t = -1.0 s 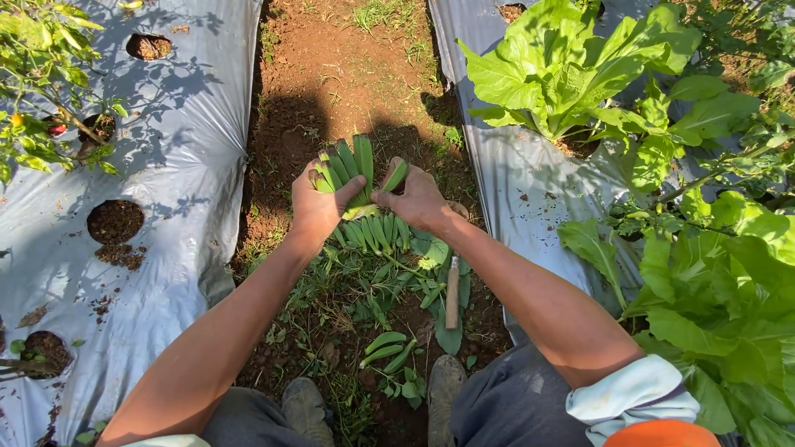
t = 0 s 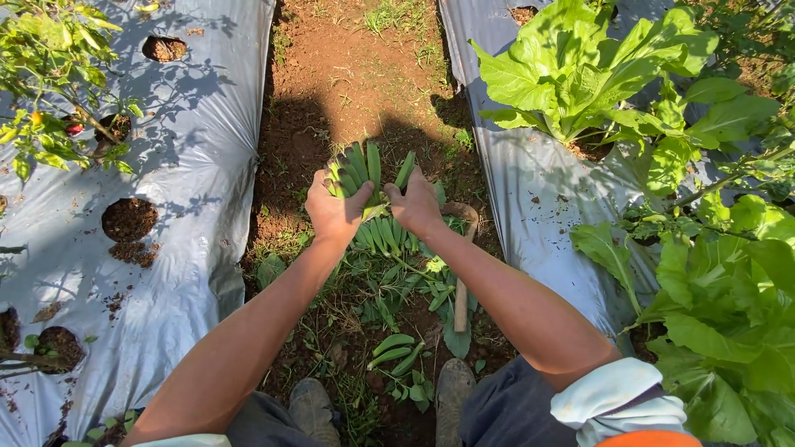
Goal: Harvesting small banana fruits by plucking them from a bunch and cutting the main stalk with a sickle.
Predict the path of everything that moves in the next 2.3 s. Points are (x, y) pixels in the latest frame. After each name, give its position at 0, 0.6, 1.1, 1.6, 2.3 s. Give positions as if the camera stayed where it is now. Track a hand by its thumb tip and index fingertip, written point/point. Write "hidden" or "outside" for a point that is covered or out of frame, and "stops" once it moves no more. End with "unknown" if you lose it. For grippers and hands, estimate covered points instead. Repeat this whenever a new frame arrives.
bunch of small green bananas: (356, 176) (368, 175) (350, 230) (354, 224) (353, 203)
single green banana: (405, 170) (404, 170) (377, 234) (385, 224) (392, 186)
left hand: (376, 184)/(352, 176) (401, 181)/(382, 172) (370, 236)/(350, 234) (377, 227)/(353, 226) (372, 202)/(357, 206)
right hand: (389, 183)/(416, 168) (394, 186)/(391, 179) (371, 237)/(383, 228) (372, 215)/(387, 211) (394, 194)/(400, 187)

